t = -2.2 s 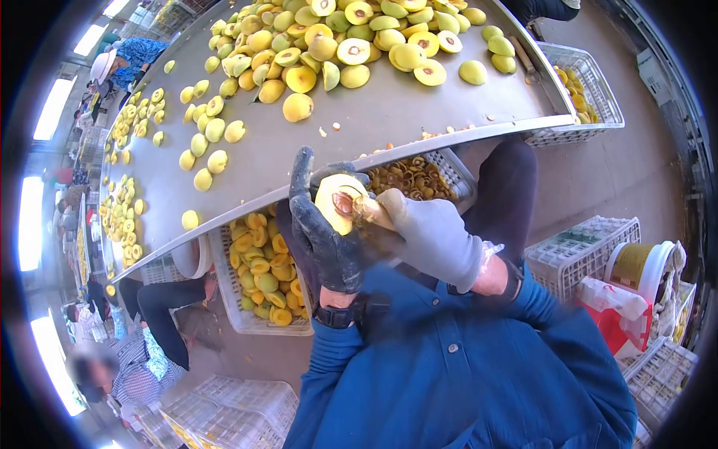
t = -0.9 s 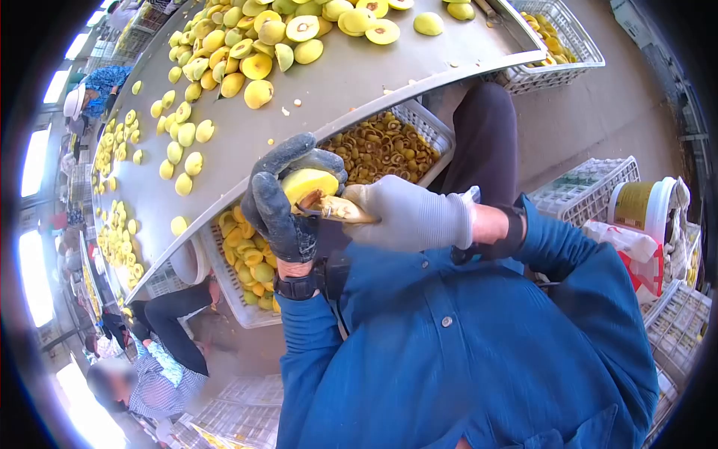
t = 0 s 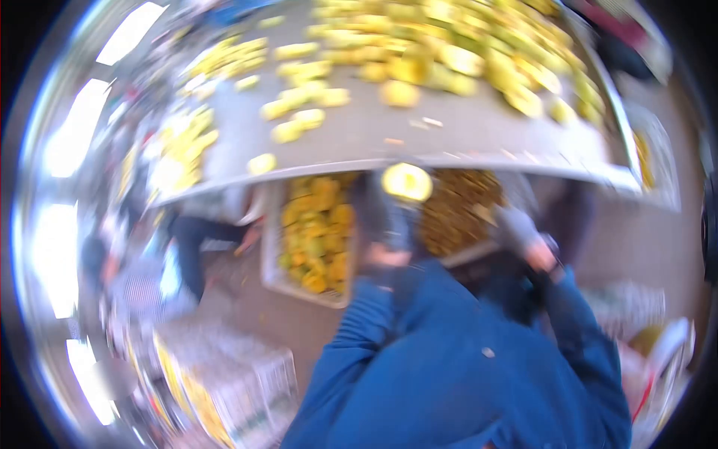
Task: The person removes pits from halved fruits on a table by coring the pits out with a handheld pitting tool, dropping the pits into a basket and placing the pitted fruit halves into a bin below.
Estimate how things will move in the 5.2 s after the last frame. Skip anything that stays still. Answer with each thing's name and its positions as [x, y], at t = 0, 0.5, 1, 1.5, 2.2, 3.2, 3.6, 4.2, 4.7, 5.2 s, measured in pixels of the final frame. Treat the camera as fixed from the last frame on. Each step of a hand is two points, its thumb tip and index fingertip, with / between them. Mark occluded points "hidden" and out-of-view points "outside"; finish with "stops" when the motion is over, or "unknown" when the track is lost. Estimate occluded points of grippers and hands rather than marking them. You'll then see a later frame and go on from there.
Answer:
wooden-handled pitting tool: [485, 213] hidden hidden hidden [488, 225] [453, 184] [456, 192] [455, 198] [465, 208] [461, 225]
yellow peach half: [406, 183] [335, 259] [370, 267] [325, 285] hidden hidden hidden hidden hidden hidden
yellow peach half: [287, 132] [287, 132] [287, 132] [287, 132] [290, 131] [409, 170] [427, 179] [427, 180] [438, 188] [453, 195]
left hand: [380, 185]/[402, 169] [310, 258]/[316, 244] [357, 267]/[356, 248] [311, 297]/[322, 283] [298, 126]/[279, 115] [390, 155]/[403, 143] [396, 164]/[420, 154] [401, 160]/[430, 146] [428, 148]/[461, 159] [450, 171]/[470, 175]
right hand: [490, 225]/[494, 217] [482, 218]/[477, 205] [490, 223]/[482, 208] [490, 244]/[499, 243] [483, 234]/[493, 228] [454, 196]/[466, 192] [455, 210]/[473, 204] [456, 218]/[468, 206] [463, 227]/[465, 221] [460, 250]/[456, 244]

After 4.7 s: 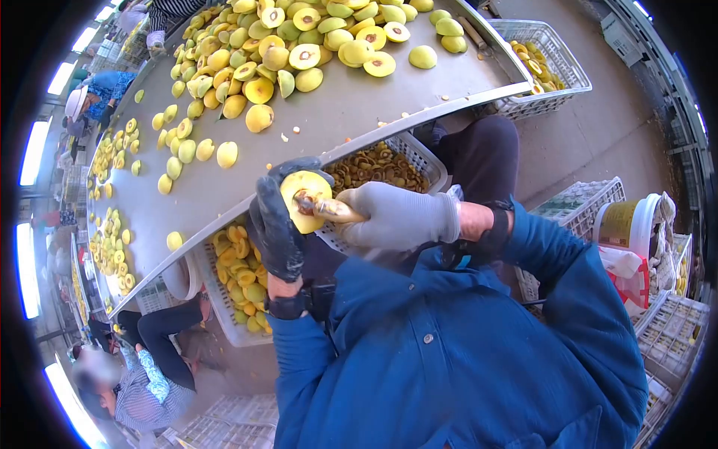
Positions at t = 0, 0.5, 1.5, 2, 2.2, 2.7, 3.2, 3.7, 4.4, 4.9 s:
wooden-handled pitting tool: [333, 210] [340, 227] [371, 189] [380, 201] [373, 197] [309, 195] [317, 204] [335, 229] [398, 192] [392, 194]
yellow peach half: [305, 200] [320, 200] [248, 224] hidden hidden hidden hidden hidden hidden hidden
yellow peach half: [227, 155] [227, 155] [227, 155] [233, 151] [240, 158] [290, 193] [289, 185] [316, 197] [216, 253] hidden
left hand: [262, 176]/[306, 165] [282, 191]/[320, 176] [253, 221]/[247, 204] [229, 153]/[212, 143] [230, 153]/[223, 140] [258, 214]/[282, 191] [231, 192]/[268, 163] [267, 179]/[314, 170] [208, 252]/[196, 248] [266, 110]/[253, 107]
right hand: [338, 230]/[342, 221] [347, 252]/[346, 245] [369, 200]/[377, 192] [382, 215]/[387, 201] [375, 211]/[379, 197] [318, 210]/[329, 198] [318, 231]/[326, 217] [339, 252]/[345, 257] [398, 201]/[405, 192] [391, 204]/[399, 194]

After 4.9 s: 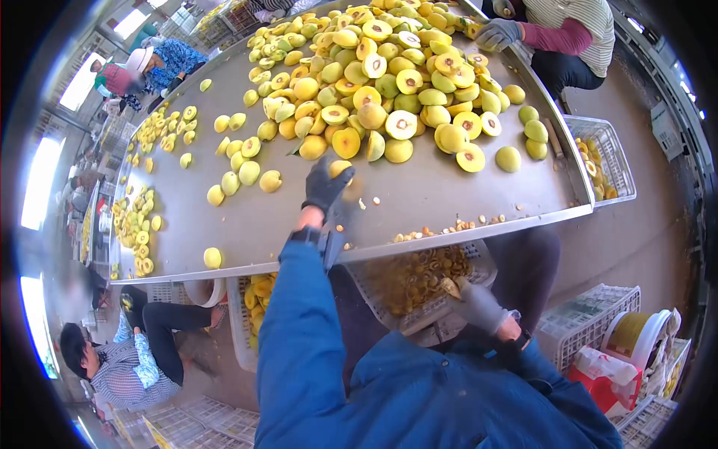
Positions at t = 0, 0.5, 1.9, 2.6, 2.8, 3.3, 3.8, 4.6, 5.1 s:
wooden-handled pitting tool: [451, 288] [412, 286] [427, 317] [435, 360] [437, 350] [446, 284] [420, 295] [442, 288] [441, 277]
orange-yellow peach half: [340, 171] [373, 266] [408, 296] [431, 344] [436, 335] [379, 247] [322, 302] hidden hidden
yellow peach half: [313, 147] [313, 147] [313, 147] [313, 147] [313, 147] [313, 147] [313, 147] [318, 143] [352, 213]
left hand: [352, 171]/[337, 159] [345, 263]/[371, 236] [397, 309]/[399, 261] [408, 370]/[448, 323] [418, 359]/[447, 316] [346, 247]/[379, 216] [331, 311]/[303, 296] [331, 146]/[319, 131] [368, 219]/[354, 194]
right hand: [447, 298]/[456, 290] [410, 304]/[420, 289] [426, 338]/[437, 320] [439, 388]/[430, 373] [441, 373]/[438, 363] [455, 301]/[456, 289] [414, 311]/[417, 295] [438, 300]/[446, 296] [437, 291]/[445, 278]

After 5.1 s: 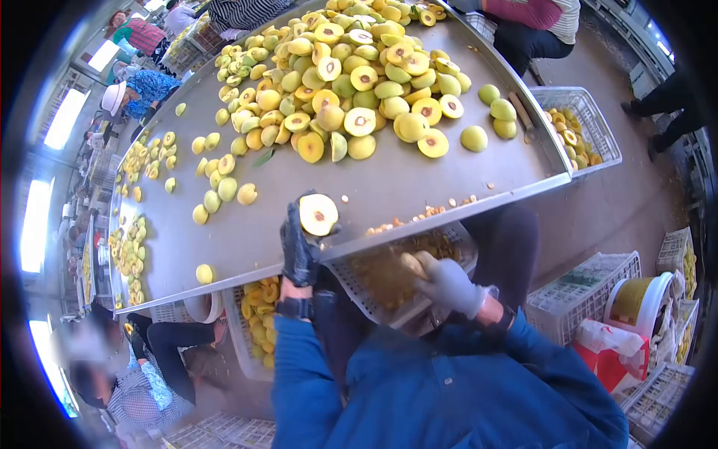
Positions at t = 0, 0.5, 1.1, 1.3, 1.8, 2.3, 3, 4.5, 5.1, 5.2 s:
wooden-handled pitting tool: [413, 265] [398, 274] [396, 289] [396, 297] [411, 281] [430, 275] [424, 269] [390, 319] [399, 286] [376, 300]
yellow peach half: [317, 214] [376, 262] [374, 265] [376, 268] [359, 250] hidden hidden hidden hidden hidden
deep yellow peach half: [311, 147] [311, 147] [311, 147] [311, 147] [311, 147] [311, 147] [310, 158] [376, 285] [348, 293] [347, 291]
left hand: [329, 218]/[314, 196] [341, 249]/[372, 235] [337, 251]/[374, 242] [340, 257]/[375, 239] [315, 243]/[355, 221] [246, 303]/[239, 297] [314, 156]/[299, 147] [342, 275]/[350, 237] [324, 282]/[330, 256] [315, 288]/[328, 257]
right hand: [410, 279]/[417, 266] [407, 289]/[416, 279] [394, 314]/[394, 303] [396, 323]/[392, 320] [416, 305]/[414, 302] [429, 290]/[438, 278] [422, 282]/[431, 275] [395, 327]/[403, 349] [395, 303]/[405, 290] [383, 314]/[395, 303]

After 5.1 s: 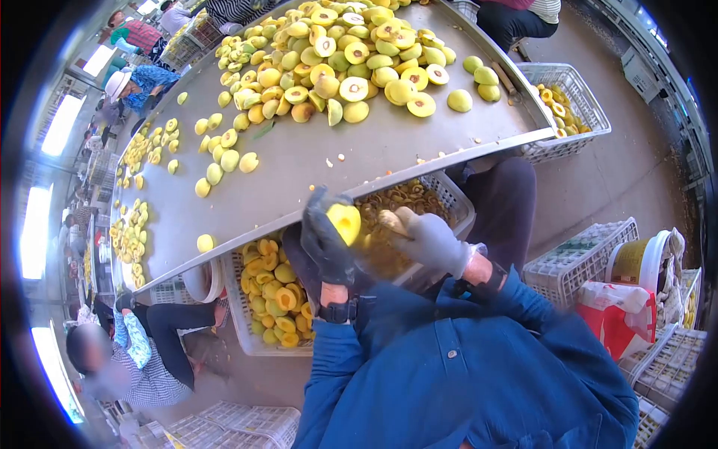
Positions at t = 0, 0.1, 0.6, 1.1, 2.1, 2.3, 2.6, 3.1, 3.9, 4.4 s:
wooden-handled pitting tool: [393, 222] [371, 233] [422, 227] [426, 194] [386, 213] [384, 216] [388, 230] [396, 252] [424, 232] [429, 214]
greenish peach half: [334, 112] [334, 112] [334, 112] [342, 117] [368, 203] [370, 205] [371, 207] [386, 221] hidden hidden
pale yellow peach half: [353, 89] [353, 89] [353, 89] [353, 89] [353, 89] [353, 89] [353, 89] [353, 89] [353, 89] [354, 115]
left hand: [320, 206]/[326, 187] [311, 210]/[324, 188] [286, 185]/[273, 170] [339, 131]/[335, 113] [338, 190]/[349, 166] [345, 188]/[350, 166] [361, 193]/[354, 171] [350, 211]/[383, 181] [321, 155]/[309, 140] [342, 106]/[348, 109]
right hand: [390, 239]/[400, 228] [378, 247]/[390, 236] [426, 236]/[433, 228] [420, 203]/[421, 199] [395, 231]/[402, 216] [392, 237]/[399, 221] [388, 252]/[390, 243] [396, 279]/[400, 288] [428, 239]/[435, 234] [428, 224]/[433, 218]

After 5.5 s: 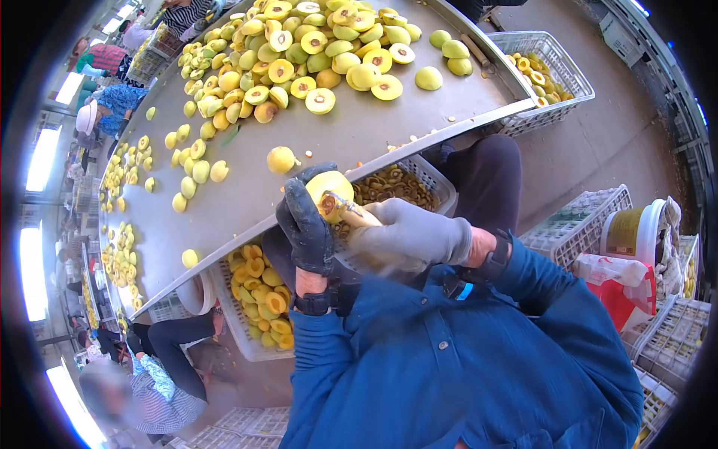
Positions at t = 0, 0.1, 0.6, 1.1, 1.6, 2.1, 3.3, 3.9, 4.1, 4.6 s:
wooden-handled pitting tool: [358, 214] [362, 216] [366, 228] [403, 214] [405, 227] [376, 141] [413, 162] [377, 115] [338, 192] [342, 205]
pale yellow peach half: [330, 194] [334, 194] [349, 200] [300, 214] hidden hidden hidden hidden hidden hidden
golden peach half: [278, 161] [278, 161] [278, 161] [278, 161] [278, 161] [320, 142] [361, 193] [293, 174] [292, 181] [307, 199]
golden peach half: [286, 158] [286, 158] [286, 158] [286, 158] [286, 158] [330, 137] [386, 151] [397, 111] stops
left hand: [289, 182]/[327, 171] [294, 179]/[333, 171] [309, 174]/[352, 175] [258, 207]/[285, 186] [288, 152]/[259, 135] [311, 156]/[316, 139] [358, 200]/[353, 174] [259, 182]/[290, 153] [257, 188]/[293, 158] [263, 195]/[297, 165]
right hand: [357, 243]/[358, 248] [366, 245]/[362, 252] [371, 253]/[374, 256] [408, 222]/[416, 216] [410, 235]/[416, 227] [361, 163]/[373, 140] [403, 141]/[388, 167] [367, 129]/[382, 122] [345, 207]/[348, 190] [358, 226]/[362, 209]

